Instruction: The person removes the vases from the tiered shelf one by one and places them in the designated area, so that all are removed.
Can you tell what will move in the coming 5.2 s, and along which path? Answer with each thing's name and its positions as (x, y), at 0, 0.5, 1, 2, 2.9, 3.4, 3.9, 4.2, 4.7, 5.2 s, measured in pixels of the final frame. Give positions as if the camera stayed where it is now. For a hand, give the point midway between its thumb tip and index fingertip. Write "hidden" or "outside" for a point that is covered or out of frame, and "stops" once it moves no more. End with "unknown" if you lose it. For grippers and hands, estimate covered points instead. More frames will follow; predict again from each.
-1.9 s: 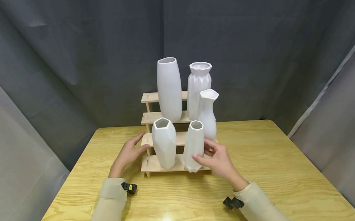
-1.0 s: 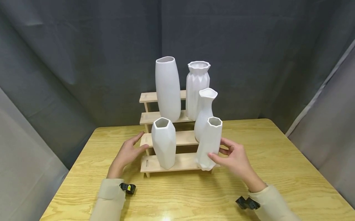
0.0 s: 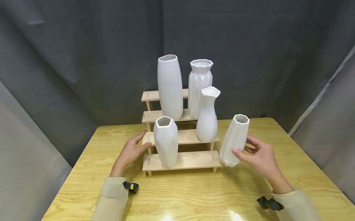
small ribbed tapered white vase: (235, 141) (238, 134) (233, 127) (224, 116) (220, 113) stops
right hand: (239, 143) (242, 135) (237, 128) (227, 118) (222, 116) (221, 115) (221, 115) (222, 114) (225, 115) (228, 116)

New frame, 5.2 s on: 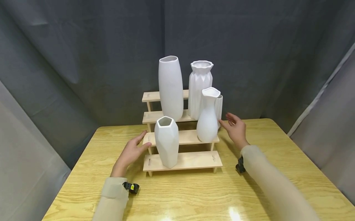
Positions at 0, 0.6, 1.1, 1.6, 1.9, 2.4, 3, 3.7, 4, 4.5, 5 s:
right hand: (227, 117) (231, 120) (232, 126) (234, 133) (232, 138) (222, 145) (208, 148) (194, 147) (190, 146) (182, 144) (177, 141)

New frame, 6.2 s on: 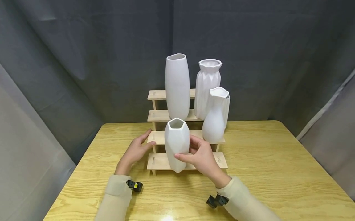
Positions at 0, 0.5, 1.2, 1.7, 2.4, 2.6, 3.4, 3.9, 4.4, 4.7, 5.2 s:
faceted white vase with pentagonal mouth: (177, 145) (185, 147) (203, 148) (214, 144) (228, 144) (233, 144) (245, 140) (248, 135) (246, 130) (244, 127) (243, 123)
right hand: (183, 144) (191, 147) (209, 149) (220, 145) (233, 146) (239, 145) (249, 142) (252, 136) (251, 130) (249, 128) (247, 122)

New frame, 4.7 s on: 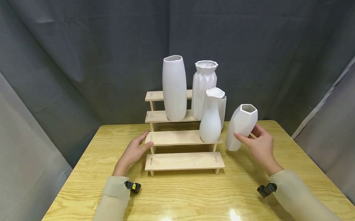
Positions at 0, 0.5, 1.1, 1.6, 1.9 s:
faceted white vase with pentagonal mouth: (241, 127) (239, 123) (238, 118) (237, 115) (237, 113)
right hand: (245, 127) (243, 122) (241, 118) (240, 114) (240, 113)

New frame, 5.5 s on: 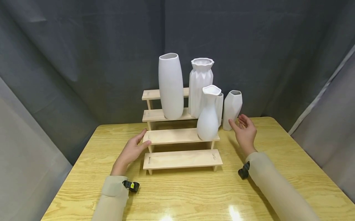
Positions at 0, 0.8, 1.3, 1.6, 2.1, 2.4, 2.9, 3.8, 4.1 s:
right hand: (239, 117) (237, 120) (237, 118) (235, 119) (227, 121) (224, 122) (221, 123) (216, 115) (214, 112)

